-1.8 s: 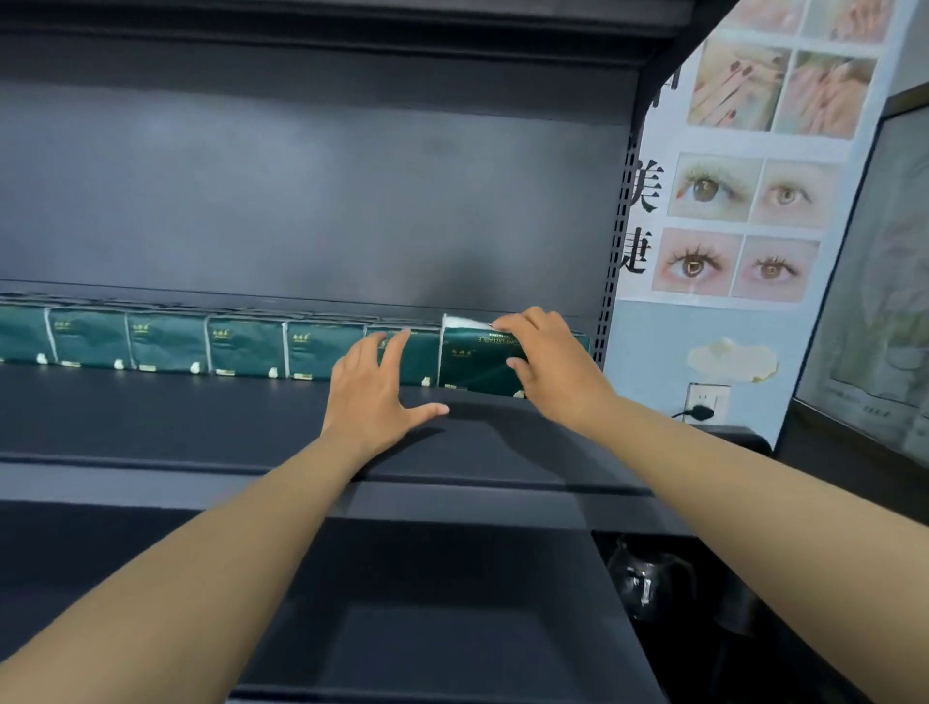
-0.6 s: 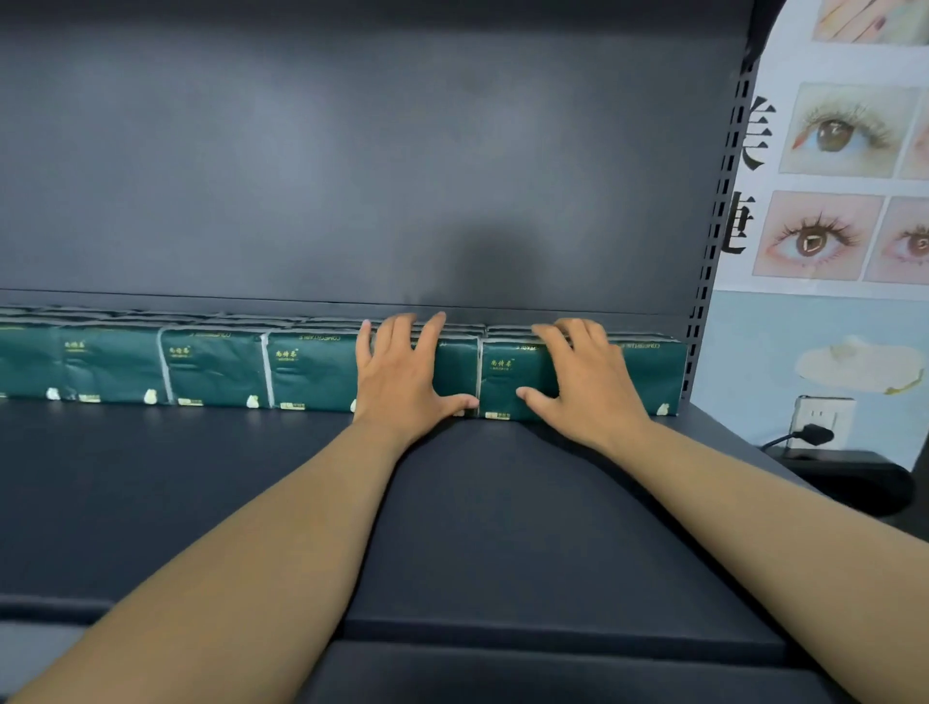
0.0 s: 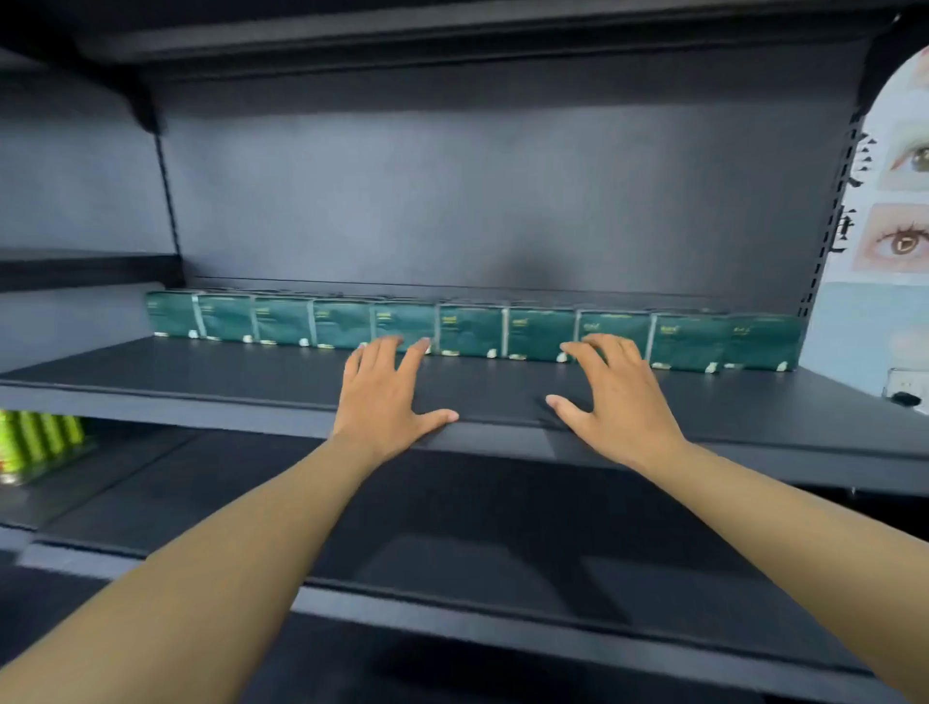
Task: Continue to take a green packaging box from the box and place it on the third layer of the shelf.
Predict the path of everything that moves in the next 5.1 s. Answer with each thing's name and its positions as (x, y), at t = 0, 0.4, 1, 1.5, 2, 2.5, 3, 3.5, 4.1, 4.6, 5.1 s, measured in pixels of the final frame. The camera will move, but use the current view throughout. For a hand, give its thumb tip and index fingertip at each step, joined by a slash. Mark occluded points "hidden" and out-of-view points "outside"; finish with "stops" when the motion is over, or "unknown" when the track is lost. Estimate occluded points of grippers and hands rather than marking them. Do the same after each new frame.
green tissue pack: hidden outside outside outside outside outside outside (571, 642) (791, 380) (835, 325) (804, 334)
left hand: (459, 411)/(422, 337) (179, 588)/(158, 501) outside/(152, 670) outside outside outside outside/(249, 640) (535, 642)/(469, 517) (705, 404)/(647, 316) (760, 348)/(711, 286) (736, 364)/(699, 306)
right hand: (550, 396)/(566, 345) (297, 585)/(333, 518) outside/(302, 675) outside outside outside/(292, 700) outside/(346, 687) (618, 610)/(585, 551) (805, 369)/(776, 329) (823, 321)/(804, 296) (761, 345)/(761, 317)

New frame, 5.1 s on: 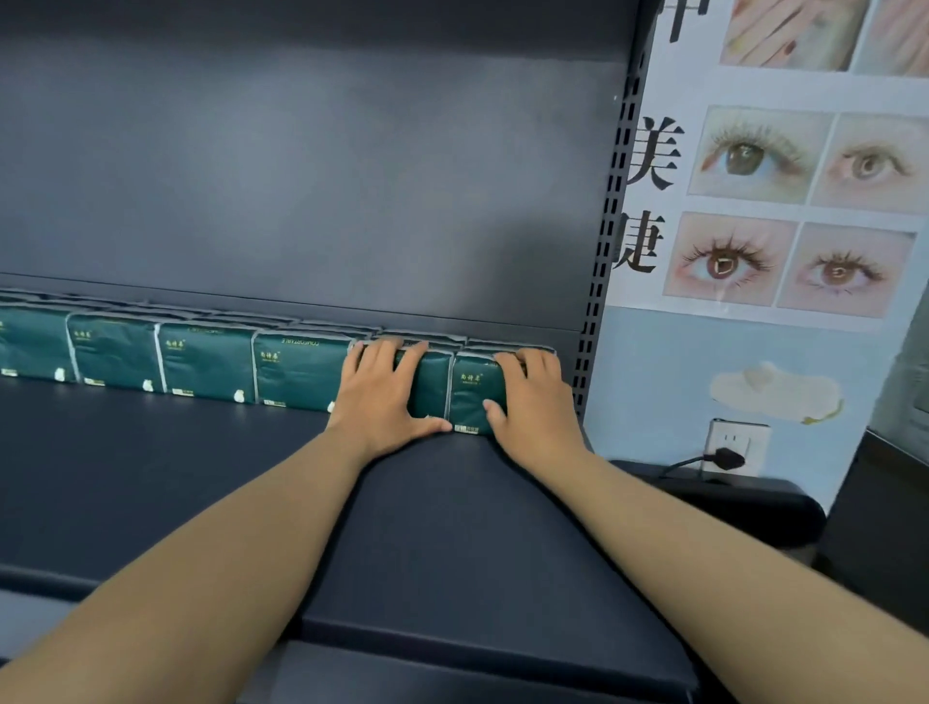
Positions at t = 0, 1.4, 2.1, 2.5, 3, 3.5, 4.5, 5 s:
left hand: (453, 422)/(421, 338) outside outside outside outside outside outside outside
right hand: (488, 398)/(498, 357) outside outside outside outside outside outside outside

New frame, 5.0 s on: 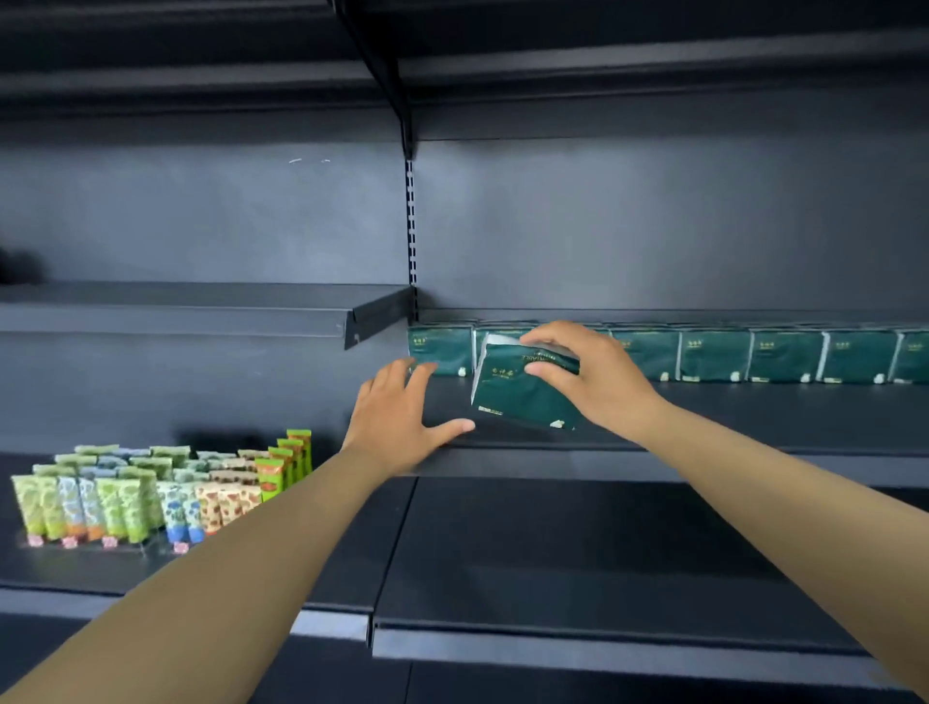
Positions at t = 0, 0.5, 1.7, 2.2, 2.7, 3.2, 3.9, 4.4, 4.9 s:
green tissue pack: (525, 385) (433, 358) stops
green tissue pack: outside outside outside outside outside outside outside outside (892, 685)
left hand: (473, 416)/(433, 357) (425, 367)/(396, 331) (540, 452)/(489, 388) (803, 648)/(715, 537) outside outside outside outside (763, 664)/(668, 516)
right hand: (521, 365)/(513, 343) (428, 346)/(425, 335) (653, 440)/(653, 395) outside outside outside outside outside (880, 645)/(839, 594)

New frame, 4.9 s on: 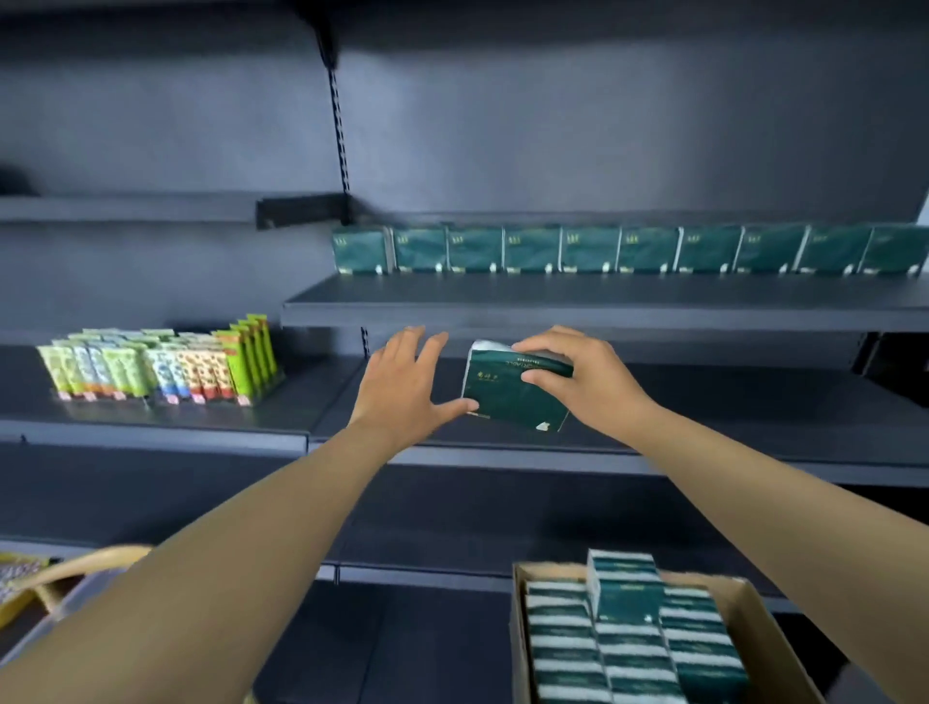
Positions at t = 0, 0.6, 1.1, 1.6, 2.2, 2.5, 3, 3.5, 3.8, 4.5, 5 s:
green tissue pack: (517, 388) (423, 250) stops
green tissue pack: outside outside outside outside outside outside outside outside outside outside (746, 657)
left hand: (477, 396)/(442, 323) (384, 273)/(357, 225) (402, 262)/(380, 217) (400, 265)/(380, 220) (451, 351)/(422, 294) (514, 451)/(486, 382) (654, 613)/(608, 542) outside/(679, 678) outside/(669, 684) outside/(671, 684) (710, 688)/(655, 625)
right hand: (525, 374)/(512, 352) (423, 236)/(417, 221) (414, 243)/(412, 230) (422, 237)/(425, 217) (537, 340)/(544, 309) (617, 431)/(624, 396) (753, 571)/(740, 533) outside outside outside (765, 648)/(742, 619)

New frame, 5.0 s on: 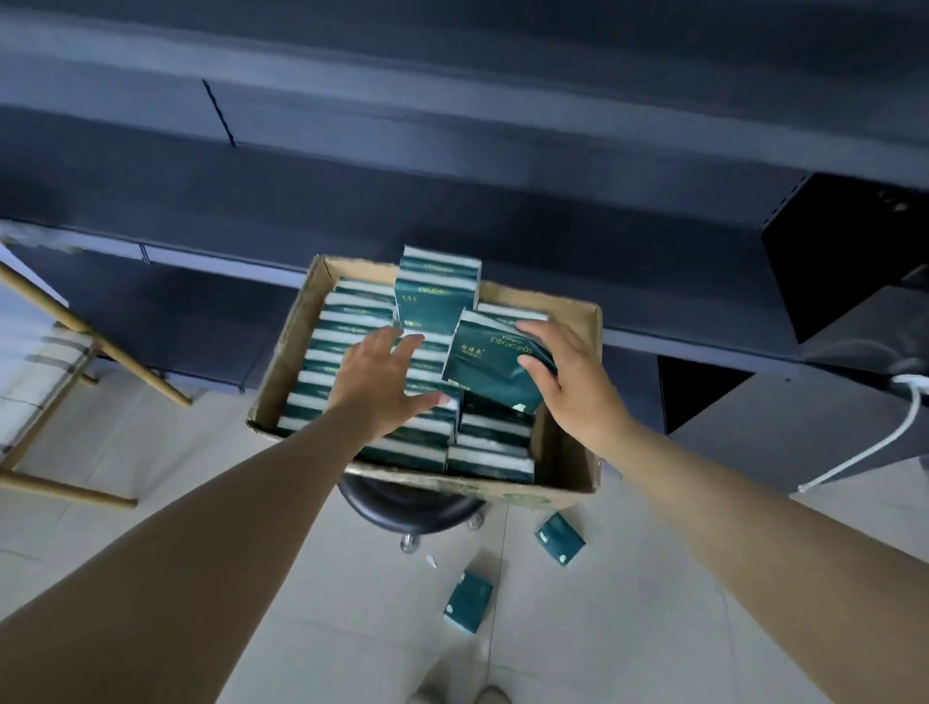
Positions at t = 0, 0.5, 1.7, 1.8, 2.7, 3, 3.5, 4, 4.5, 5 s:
green tissue pack: (496, 363) outside outside outside stops
green tissue pack: (502, 390) (502, 390) (502, 390) (502, 390) (502, 390) (502, 390) (502, 390) (500, 389) (501, 393) (516, 298)
left hand: (448, 388)/(419, 324) outside outside outside outside (207, 128)/(200, 15) (430, 428)/(420, 373) (439, 408)/(423, 357) (443, 409)/(426, 357) (465, 304)/(432, 229)
right hand: (522, 356)/(515, 324) outside outside outside outside (367, 83)/(401, 9) (519, 398)/(526, 364) (508, 406)/(510, 373) (512, 396)/(507, 373) (539, 291)/(528, 265)

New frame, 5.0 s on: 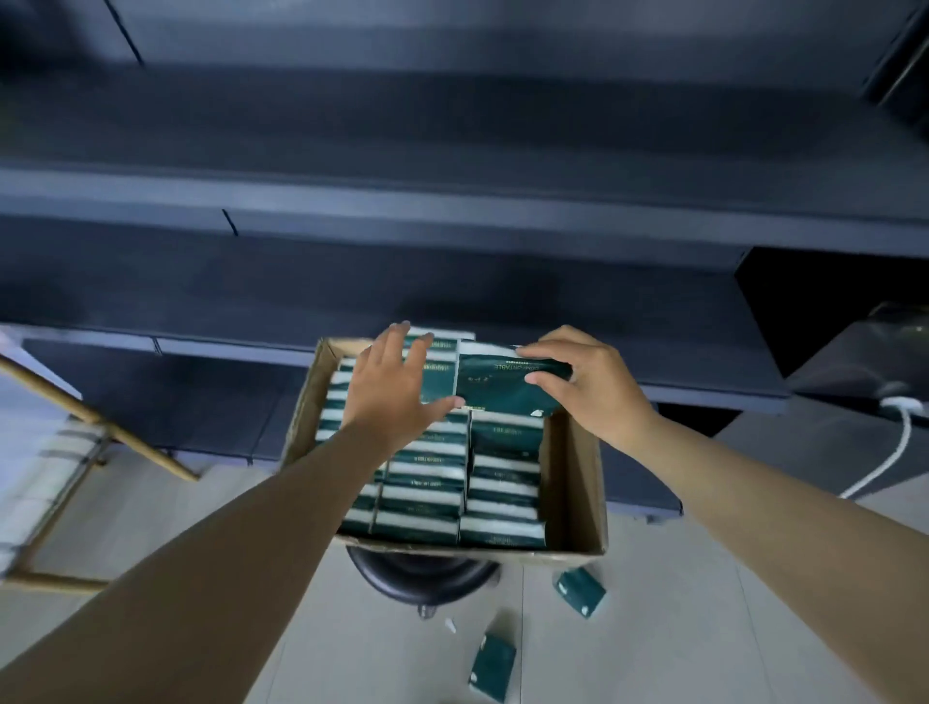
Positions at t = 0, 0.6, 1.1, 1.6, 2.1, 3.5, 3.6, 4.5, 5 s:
green tissue pack: (509, 382) outside outside outside outside hidden hidden hidden outside
green tissue pack: (502, 533) hidden hidden hidden hidden (491, 532) (497, 528) (487, 448) outside
left hand: (463, 389)/(427, 322) outside outside outside outside (416, 492)/(420, 450) (425, 496)/(427, 451) (415, 447)/(401, 386) (158, 41)/outside
right hand: (529, 374)/(517, 351) outside outside outside outside (491, 517)/(479, 516) (495, 520)/(482, 519) (494, 440)/(483, 413) outside

